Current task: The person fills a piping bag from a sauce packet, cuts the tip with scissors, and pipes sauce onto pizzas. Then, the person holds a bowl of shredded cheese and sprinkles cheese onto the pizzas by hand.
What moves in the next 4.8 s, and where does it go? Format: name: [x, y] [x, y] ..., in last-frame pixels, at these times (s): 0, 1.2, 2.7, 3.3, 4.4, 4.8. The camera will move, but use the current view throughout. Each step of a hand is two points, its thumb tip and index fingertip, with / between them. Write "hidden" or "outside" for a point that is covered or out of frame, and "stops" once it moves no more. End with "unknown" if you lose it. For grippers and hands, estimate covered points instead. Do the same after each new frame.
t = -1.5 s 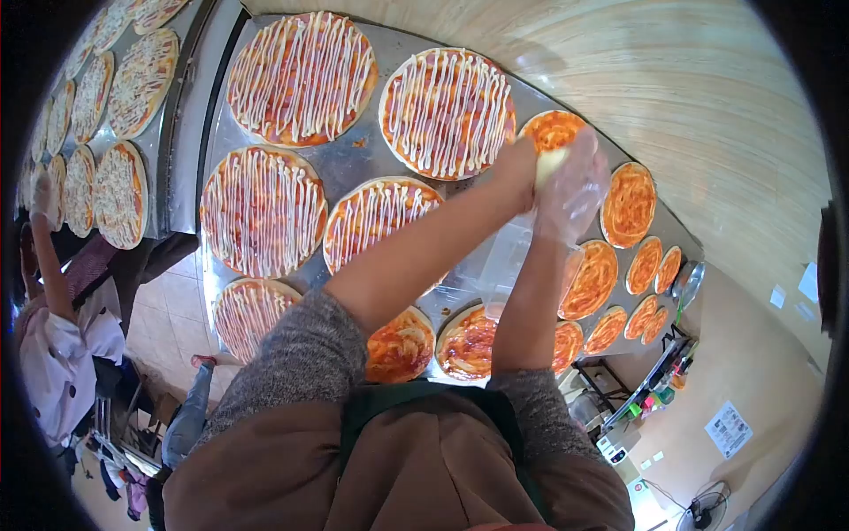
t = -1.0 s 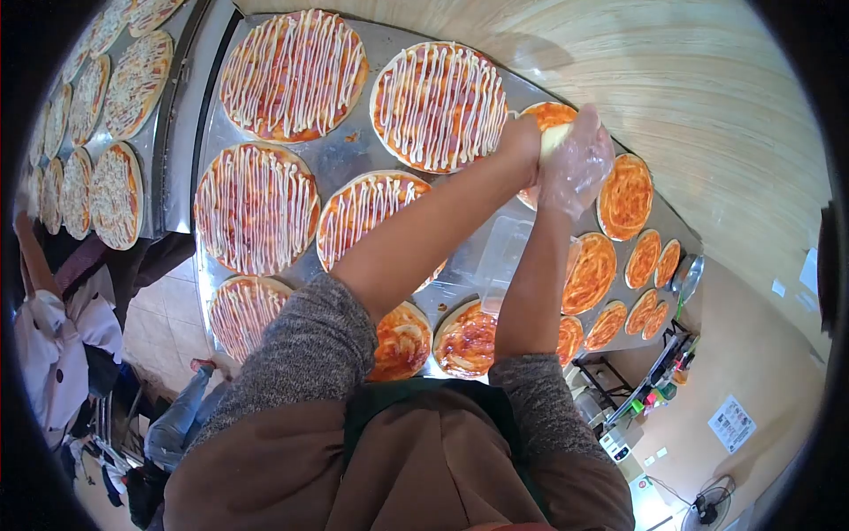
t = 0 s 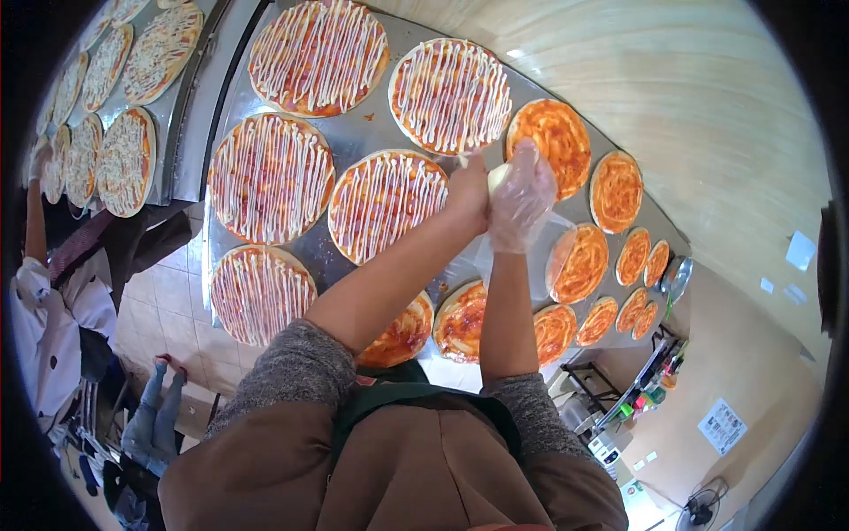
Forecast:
piping bag of white sauce: [499, 179] [557, 486] [612, 476] [643, 455] hidden hidden
left hand: [476, 149]/[493, 162] [541, 482]/[561, 474] [615, 466]/[613, 467] [643, 443]/[644, 443] [596, 389]/[595, 387] [598, 412]/[591, 412]
right hand: [512, 149]/[520, 146] [556, 505]/[558, 489] [619, 472]/[618, 470] [647, 450]/[646, 448] [645, 421]/[646, 423] [645, 385]/[642, 385]

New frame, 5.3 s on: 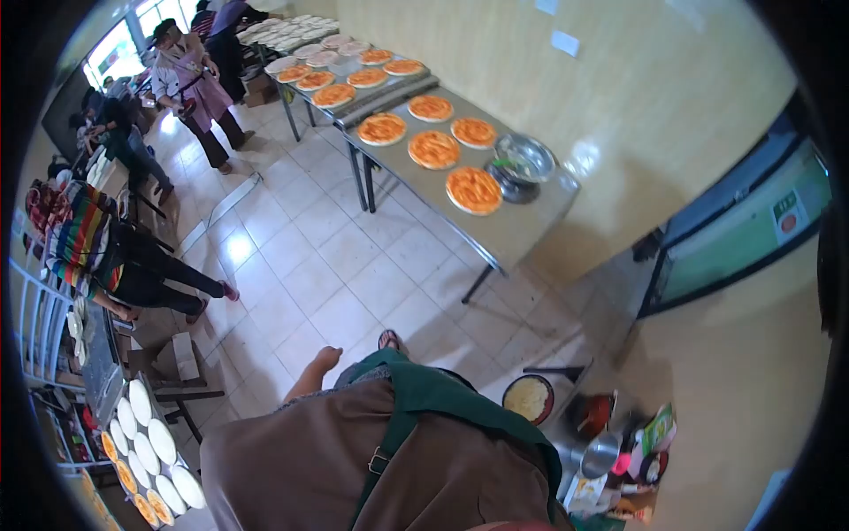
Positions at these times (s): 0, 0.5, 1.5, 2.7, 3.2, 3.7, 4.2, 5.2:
dark red bowl of shredded cheese: [528, 398] [348, 206] [252, 101] [301, 37] [305, 39] [292, 40] stops
left hand: [342, 349]/[336, 355] [314, 199]/[334, 210] [242, 106]/[247, 109] [294, 35]/[297, 38] [298, 37]/[301, 42] [284, 39]/[287, 43] stops
right hand: [533, 388]/[525, 385] [371, 211]/[371, 219] [248, 93]/[250, 91] [301, 25]/[302, 28] [340, 32]/[340, 33] [352, 37]/[355, 39] [340, 32]/[342, 34] [327, 35]/[330, 35]

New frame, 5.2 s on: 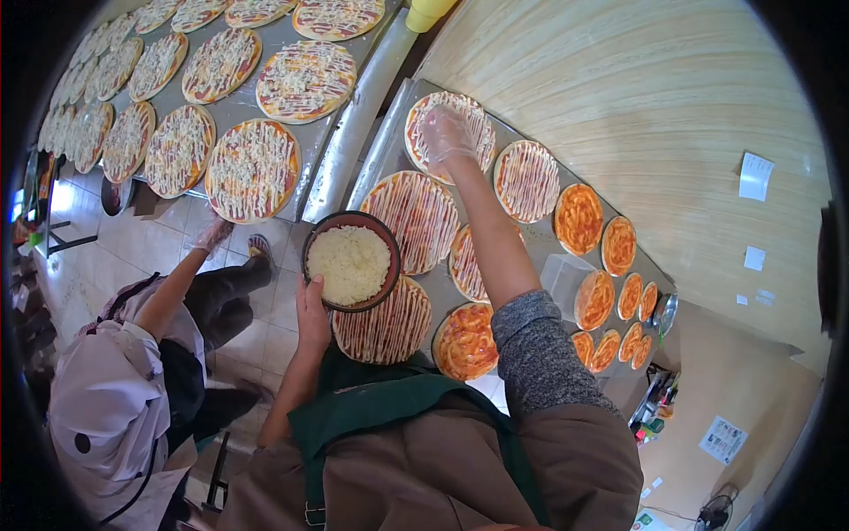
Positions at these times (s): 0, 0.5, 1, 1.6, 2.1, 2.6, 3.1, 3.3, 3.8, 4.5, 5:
dark red bowl of shredded cheese: [350, 262] [368, 261] [381, 260] [388, 251] [436, 196] [421, 197] [401, 217] [402, 220] [417, 205] [443, 193] [440, 189]
left hand: [314, 277]/[323, 263] [331, 274]/[340, 262] [345, 273]/[352, 260] [354, 266]/[356, 249] [412, 208]/[396, 187] [393, 200]/[387, 185] [369, 224]/[366, 207] [371, 225]/[368, 209] [384, 207]/[383, 196] [417, 192]/[412, 187] [416, 188]/[414, 182]
right hand: [429, 128]/[432, 124] [438, 156]/[438, 153] [465, 170]/[464, 168] [491, 157]/[494, 155] [423, 228]/[425, 202] [484, 128]/[483, 123] [471, 108]/[470, 112] [470, 98]/[470, 101] [494, 133]/[491, 133] [486, 115]/[485, 116] [481, 145]/[479, 146]

